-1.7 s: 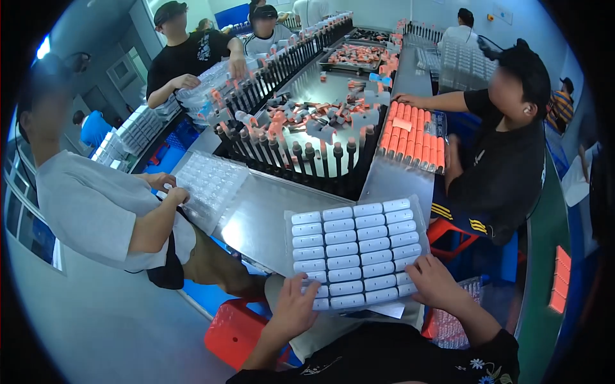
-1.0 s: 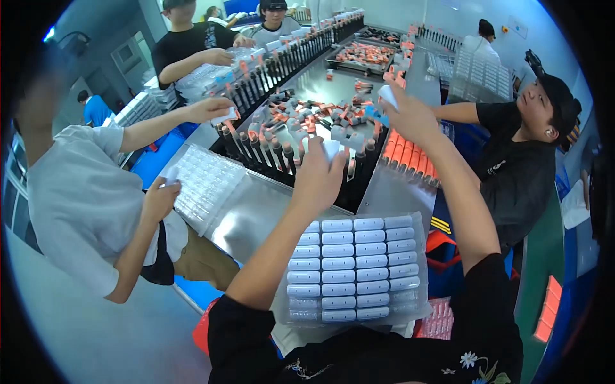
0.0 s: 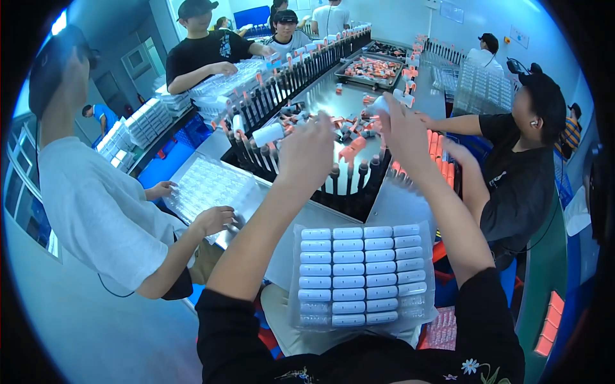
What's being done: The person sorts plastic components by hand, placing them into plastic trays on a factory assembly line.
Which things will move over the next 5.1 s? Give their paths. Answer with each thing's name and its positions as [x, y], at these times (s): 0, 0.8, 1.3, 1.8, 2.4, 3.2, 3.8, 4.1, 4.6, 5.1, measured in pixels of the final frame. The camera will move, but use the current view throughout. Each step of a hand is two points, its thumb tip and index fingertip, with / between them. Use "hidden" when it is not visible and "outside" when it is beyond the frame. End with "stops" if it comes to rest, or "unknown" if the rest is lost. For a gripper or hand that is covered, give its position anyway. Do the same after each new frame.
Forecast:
bunch of white plastic shells: [348, 314] [348, 314] [348, 314] [354, 311] [329, 166] [368, 147] [359, 137] [337, 138] [286, 127] [245, 107]
bunch of white plastic shells: [381, 311] [381, 311] [381, 311] [379, 308] [406, 140] [437, 218] [452, 287] [447, 291] [440, 291] [436, 301]
left hand: [321, 142]/[319, 136] [311, 278]/[311, 264] [351, 325]/[351, 304] [349, 322]/[355, 294] [343, 172]/[329, 158] [373, 157]/[370, 130] [354, 153]/[362, 130] [335, 156]/[345, 135] [292, 137]/[287, 121] [254, 110]/[245, 95]
right hand: [381, 121]/[383, 98] [399, 282]/[400, 270] [381, 323]/[380, 304] [383, 320]/[380, 295] [402, 142]/[402, 144] [325, 180]/[331, 171] [455, 282]/[448, 275] [446, 293]/[443, 282] [438, 294]/[437, 281] [431, 304]/[432, 289]

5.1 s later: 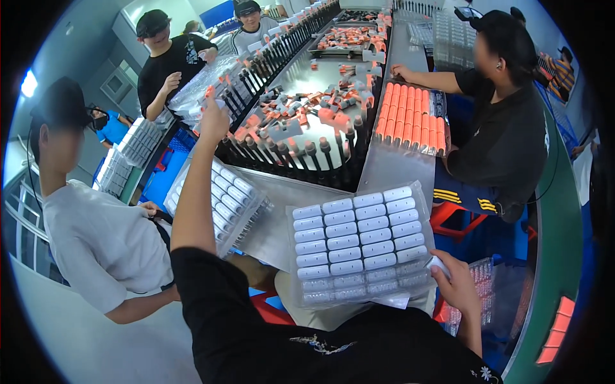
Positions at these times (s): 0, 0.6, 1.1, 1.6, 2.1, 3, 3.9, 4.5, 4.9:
bunch of white plastic shells: [218, 105] [277, 114] hidden hidden hidden hidden hidden hidden hidden
bunch of white plastic shells: [437, 266] [415, 149] [321, 121] hidden hidden hidden hidden hidden hidden
bunch of white plastic shells: [409, 242] [409, 242] [409, 242] [409, 242] [405, 244] [376, 93] [320, 109] hidden hidden
bunch of white plastic shells: [345, 261] [345, 261] [345, 261] [345, 261] [345, 261] [349, 256] [269, 250] [296, 119] [262, 125]
left hand: [227, 106]/[216, 94] [287, 122]/[270, 117] [309, 245]/[302, 235] [362, 280]/[358, 266] [348, 277]/[347, 256] [352, 270]/[347, 245] [267, 255]/[262, 224] [295, 120]/[283, 117] [276, 141]/[263, 142]
right hand: [433, 270]/[433, 253] [410, 157]/[413, 135] [321, 141]/[324, 109] [411, 245]/[412, 228] [406, 255]/[402, 240] [367, 107]/[370, 93] [320, 136]/[320, 110] [485, 234]/[482, 225] [460, 244]/[460, 229]

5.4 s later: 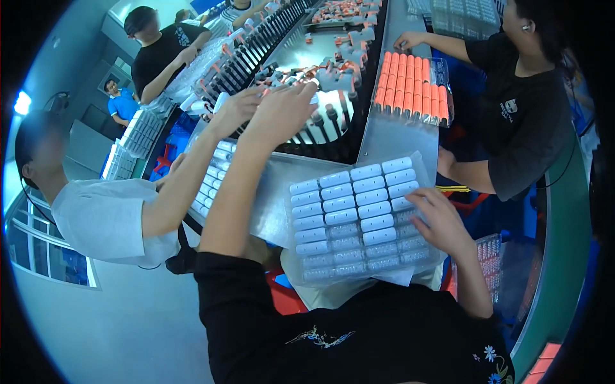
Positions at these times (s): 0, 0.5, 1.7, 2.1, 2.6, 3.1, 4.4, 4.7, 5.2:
bunch of white plastic shells: [309, 96] [226, 101] hidden hidden hidden hidden hidden hidden hidden
bunch of white plastic shells: [378, 229] [378, 229] [364, 128] [310, 94] [320, 80] hidden hidden hidden hidden
bunch of white plastic shells: [311, 242] [311, 242] [306, 235] [295, 254] [297, 261] [286, 239] [306, 99] [292, 87] hidden
bunch of white plastic shells: [402, 183] [402, 183] [402, 183] [402, 183] [402, 183] [402, 183] [402, 183] [402, 183] [409, 195]
left hand: [314, 107]/[309, 93] [262, 107]/[254, 103] [312, 252]/[307, 224] [303, 261]/[302, 235] [307, 270]/[309, 242] [300, 245]/[293, 216] [315, 112]/[312, 89] [300, 96]/[286, 85] [309, 163]/[295, 146]
right hand: [415, 220]/[412, 200] [406, 231]/[400, 208] [366, 150]/[363, 110] [304, 102]/[313, 88] [319, 92]/[326, 82] [311, 179]/[306, 159] [422, 211]/[418, 193] [419, 208]/[414, 186] [421, 206]/[415, 179]

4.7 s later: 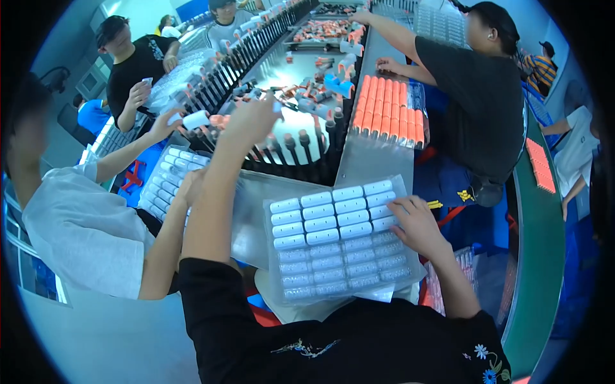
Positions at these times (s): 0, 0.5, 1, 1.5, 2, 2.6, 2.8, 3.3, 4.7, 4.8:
bunch of white plastic shells: [383, 217] [389, 215] [291, 101] [270, 101] [280, 113] [247, 112] hidden hidden hidden hidden
bunch of white plastic shells: [322, 230] [322, 230] [322, 230] [322, 230] [322, 230] [322, 222] [315, 225] [307, 174] [309, 119] [294, 119]
bunch of white plastic shells: [380, 193] [380, 193] [380, 193] [380, 193] [380, 193] [380, 193] [380, 193] [380, 193] [375, 192] [378, 173]
left hand: [280, 115]/[266, 103] [286, 185]/[271, 167] [326, 239]/[323, 222] [328, 238]/[325, 218] [324, 240]/[321, 216] [333, 241]/[331, 218] [332, 236]/[332, 216] [319, 185]/[302, 153] [327, 125]/[309, 125] [307, 133]/[293, 136]
right hand: [396, 226]/[391, 206] [400, 224]/[392, 199] [306, 118]/[283, 106] [257, 121]/[257, 95] [293, 122]/[279, 107] [250, 132]/[241, 108] [243, 176]/[235, 153] [383, 204]/[379, 191] [384, 203]/[378, 180] [379, 187]/[377, 161]

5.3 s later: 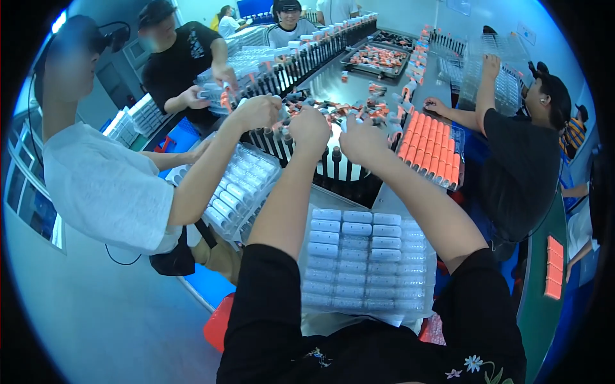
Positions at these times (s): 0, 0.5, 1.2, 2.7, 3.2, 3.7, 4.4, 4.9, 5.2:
bunch of white plastic shells: [354, 120] [376, 172] [321, 123] hidden hidden hidden hidden hidden hidden
bunch of white plastic shells: [324, 244] [324, 244] [324, 244] [353, 140] [350, 120] [337, 122] [316, 139] [319, 113] [275, 123]
bunch of white plastic shells: [386, 249] [386, 249] [386, 249] [402, 139] [370, 150] [420, 129] [335, 164] hidden hidden
left hand: [318, 118]/[304, 114] [292, 258]/[287, 252] [312, 265]/[315, 247] [359, 155]/[357, 124] [349, 120]/[342, 123] [346, 129]/[336, 130] [328, 144]/[315, 136] [334, 131]/[328, 130] [300, 137]/[289, 141]
right hand: [347, 136]/[356, 118] [372, 182]/[377, 161] [314, 141]/[321, 120] [398, 144]/[403, 134] [352, 171]/[358, 158] [415, 140]/[416, 121] [329, 189]/[336, 161] [380, 243]/[381, 221] [382, 240]/[382, 218]

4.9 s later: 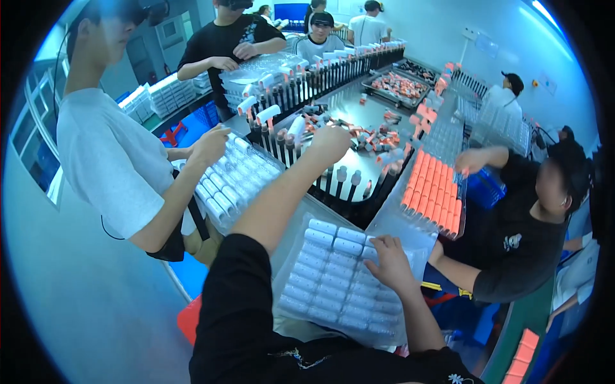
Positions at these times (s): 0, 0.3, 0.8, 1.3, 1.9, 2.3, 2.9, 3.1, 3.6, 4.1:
bunch of white plastic shells: [336, 129] [294, 131] hidden hidden hidden hidden hidden hidden hidden hidden
bunch of white plastic shells: [373, 248] [373, 248] [374, 247] [375, 242] [379, 146] [377, 170] [335, 144] [311, 136] hidden hidden
bunch of white plastic shells: [349, 241] [349, 241] [352, 240] [358, 233] [259, 279] [282, 284] [279, 297] [275, 299] [293, 290] [350, 142]
left hand: [347, 148]/[342, 147] [314, 148]/[303, 150] [353, 251]/[363, 236] [352, 246]/[357, 226] [267, 287]/[264, 260] [285, 292]/[287, 258] [282, 303]/[282, 275] [280, 306]/[278, 276] [298, 300]/[308, 276] [351, 150]/[343, 131]
right hand: [371, 263]/[376, 242] [373, 260]/[377, 239] [376, 257]/[377, 237] [376, 256]/[376, 230] [379, 152]/[385, 147] [369, 174]/[380, 156] [332, 154]/[326, 142] [310, 144]/[313, 135] [312, 209]/[312, 197] [421, 283]/[413, 280]

